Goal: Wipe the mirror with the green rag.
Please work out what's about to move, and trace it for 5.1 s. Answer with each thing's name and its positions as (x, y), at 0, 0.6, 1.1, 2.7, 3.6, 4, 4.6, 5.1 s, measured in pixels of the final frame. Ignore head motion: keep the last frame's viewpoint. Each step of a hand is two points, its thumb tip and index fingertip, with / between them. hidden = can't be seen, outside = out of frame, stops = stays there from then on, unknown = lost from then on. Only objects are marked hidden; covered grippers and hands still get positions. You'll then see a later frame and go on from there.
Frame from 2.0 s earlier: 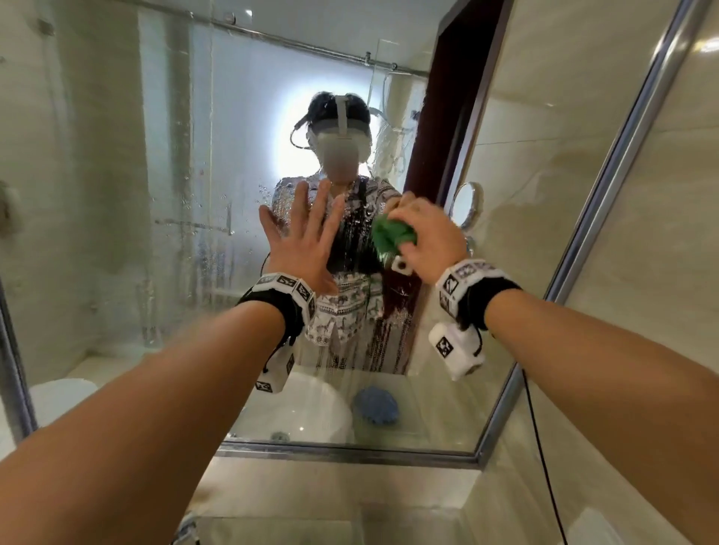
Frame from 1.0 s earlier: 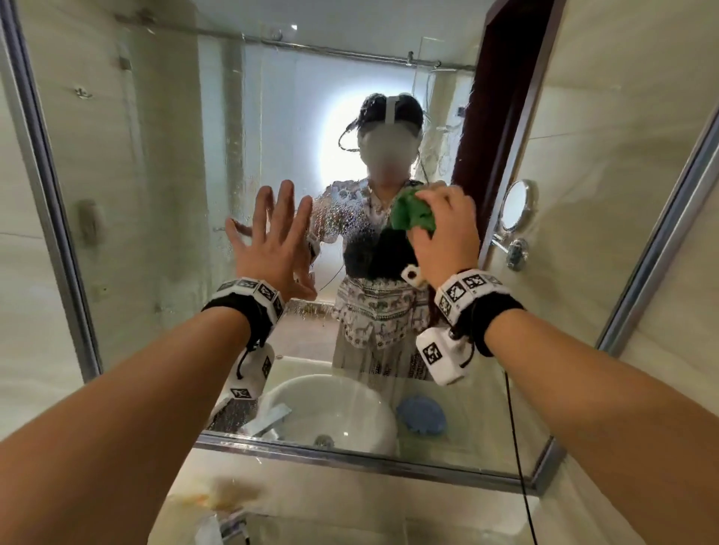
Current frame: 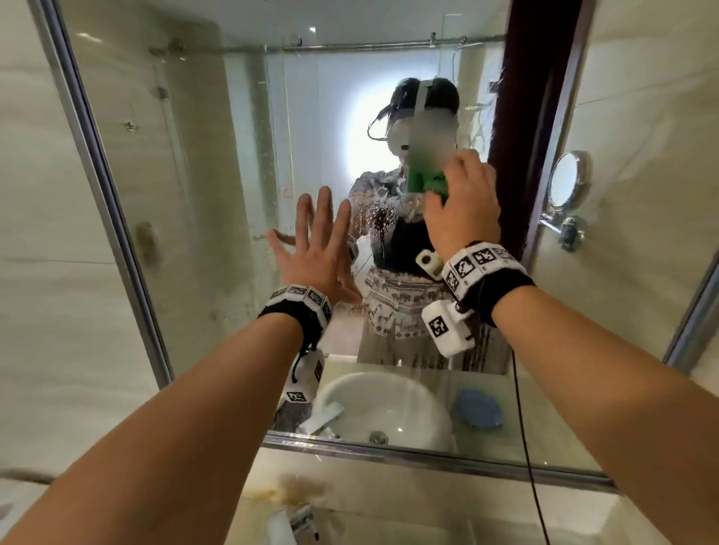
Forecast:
green rag: (429, 180) (331, 292) (362, 199) (306, 171) (240, 217) (232, 250) (189, 297) (159, 253)
left hand: (367, 303)/(340, 201) (286, 287)/(266, 195) (286, 295)/(265, 199) (213, 300)/(176, 215) (215, 306)/(175, 217) (214, 303)/(173, 216) (125, 292)/(96, 201) (124, 297)/(102, 207)
right hand: (434, 189)/(434, 162) (336, 290)/(318, 276) (368, 213)/(366, 183) (311, 183)/(311, 150) (252, 233)/(238, 204) (243, 269)/(227, 246) (198, 303)/(186, 289) (162, 264)/(149, 248)

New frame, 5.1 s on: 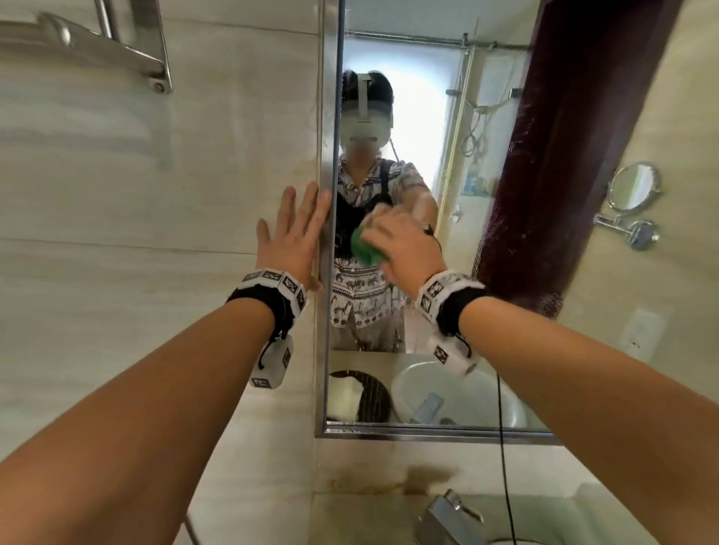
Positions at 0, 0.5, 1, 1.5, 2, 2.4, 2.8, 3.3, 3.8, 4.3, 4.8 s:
green rag: (368, 246) (365, 190) (360, 332) (451, 328) (682, 383) outside outside outside outside outside (703, 387)
left hand: (322, 293)/(322, 194) (322, 296)/(319, 197) (323, 297)/(317, 203) (343, 322)/(337, 270) (540, 387)/(530, 316) (684, 427)/(676, 351) (698, 404)/(691, 345) (657, 391)/(664, 335) (629, 358)/(683, 327) (622, 375)/(682, 326) (621, 369)/(680, 326)
right hand: (370, 258)/(357, 240) (369, 210)/(367, 177) (371, 340)/(356, 329) (468, 333)/(445, 318) (710, 393)/(672, 362) outside outside outside outside outside (716, 398)/(700, 384)

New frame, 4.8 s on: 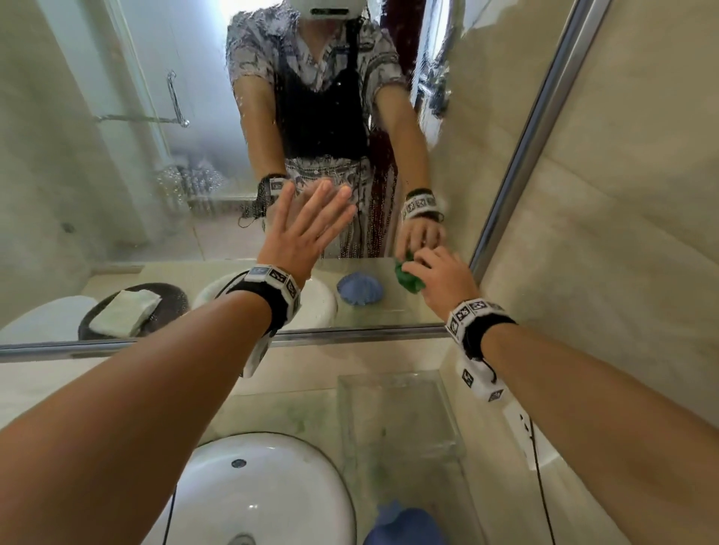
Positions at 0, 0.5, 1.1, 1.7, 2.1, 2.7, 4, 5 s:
green rag: (411, 276) (418, 157) (373, 233) (368, 147) (339, 274) (310, 186) (274, 274) (246, 293)
left hand: (309, 262)/(349, 204) (308, 249)/(340, 199) (284, 221)/(170, 210) (285, 225)/(169, 208) (282, 230)/(168, 207) (202, 268)/(115, 180) (214, 272)/(134, 193) (190, 282)/(127, 196)
right hand: (423, 287)/(407, 273) (427, 166)/(426, 139) (386, 250)/(372, 232) (369, 170)/(371, 141) (353, 286)/(341, 278) (316, 215)/(314, 182) (290, 290)/(278, 281) (258, 292)/(245, 295)

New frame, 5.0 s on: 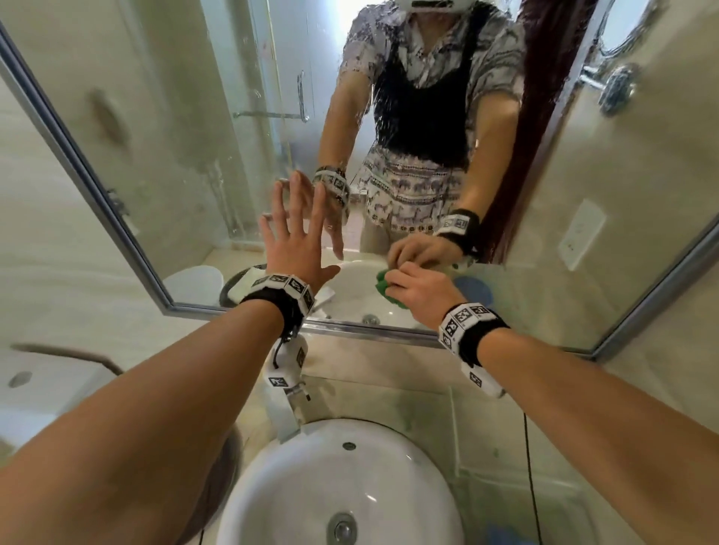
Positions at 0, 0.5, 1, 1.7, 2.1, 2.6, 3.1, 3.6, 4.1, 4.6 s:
green rag: (391, 288) (382, 142) (348, 277) (298, 205) (302, 219) (265, 214) (262, 178) (233, 231) (214, 131) (216, 252)
left hand: (345, 271)/(314, 188) (305, 262)/(289, 190) (240, 256)/(203, 167) (243, 258)/(209, 173) (244, 258)/(208, 174) (245, 262)/(215, 179) (232, 260)/(209, 180) (162, 253)/(120, 168) (151, 246)/(120, 169) (126, 244)/(82, 157)
right hand: (403, 289)/(390, 290) (393, 167)/(385, 134) (364, 287)/(348, 281) (297, 209)/(300, 198) (308, 223)/(298, 214) (278, 224)/(262, 211) (275, 195)/(262, 170) (242, 238)/(232, 229) (218, 162)/(218, 123) (225, 263)/(211, 250)

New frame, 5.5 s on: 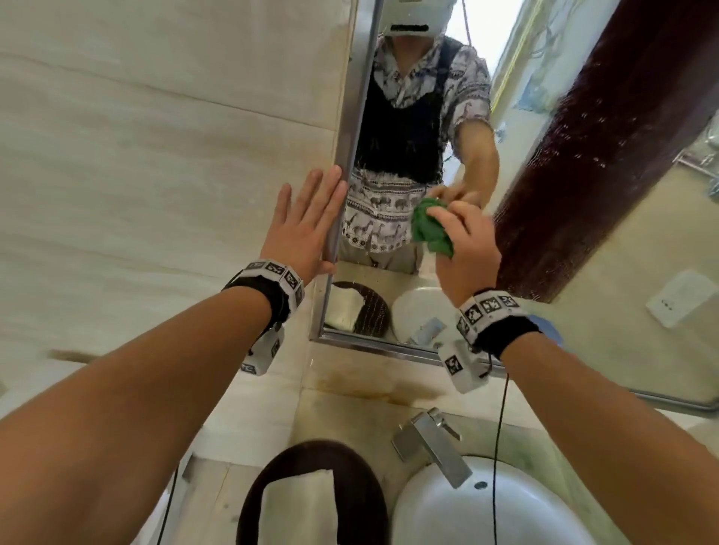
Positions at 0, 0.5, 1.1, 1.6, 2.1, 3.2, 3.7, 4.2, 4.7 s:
green rag: (433, 228) (369, 303) (351, 285) (396, 335) (543, 428) outside outside (706, 398) (653, 384)
left hand: (333, 278)/(338, 184) (334, 278)/(335, 186) (339, 280)/(332, 194) (328, 276)/(331, 203) (527, 435)/(498, 403) (711, 422)/(691, 425) (638, 356)/(555, 327) (633, 343)/(546, 328) (642, 343)/(548, 327)
right hand: (442, 233)/(437, 209) (377, 316)/(365, 307) (357, 286)/(349, 278) (414, 342)/(394, 325) (564, 416)/(555, 400) outside outside (704, 420)/(708, 404) (661, 398)/(651, 383)

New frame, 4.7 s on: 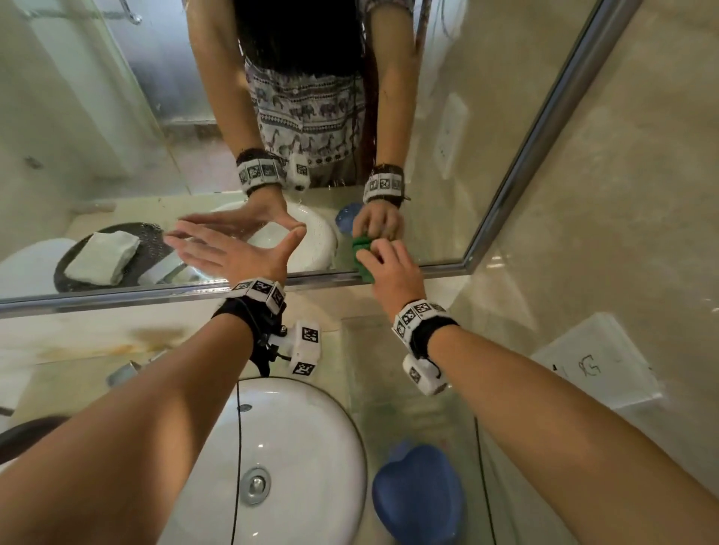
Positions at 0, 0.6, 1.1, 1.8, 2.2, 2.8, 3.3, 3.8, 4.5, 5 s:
green rag: (366, 260) (355, 273) (295, 190) (252, 231) (265, 222) (238, 283) (202, 290) (49, 171) (9, 194) (101, 290)
left hand: (300, 217)/(186, 228) (302, 220)/(190, 228) (243, 239)/(136, 226) (227, 248)/(108, 220) (228, 250)/(111, 221) (134, 263)/(3, 218) (125, 272)/(15, 217) (11, 261)/outside (26, 259)/outside (27, 261)/outside
right hand: (377, 273)/(364, 258) (365, 281)/(351, 272) (313, 205)/(294, 186) (265, 233)/(250, 222) (280, 226)/(263, 216) (256, 287)/(239, 282) (220, 293)/(198, 285) (64, 190)/(47, 164) (10, 201)/(14, 186) (130, 305)/(95, 289)

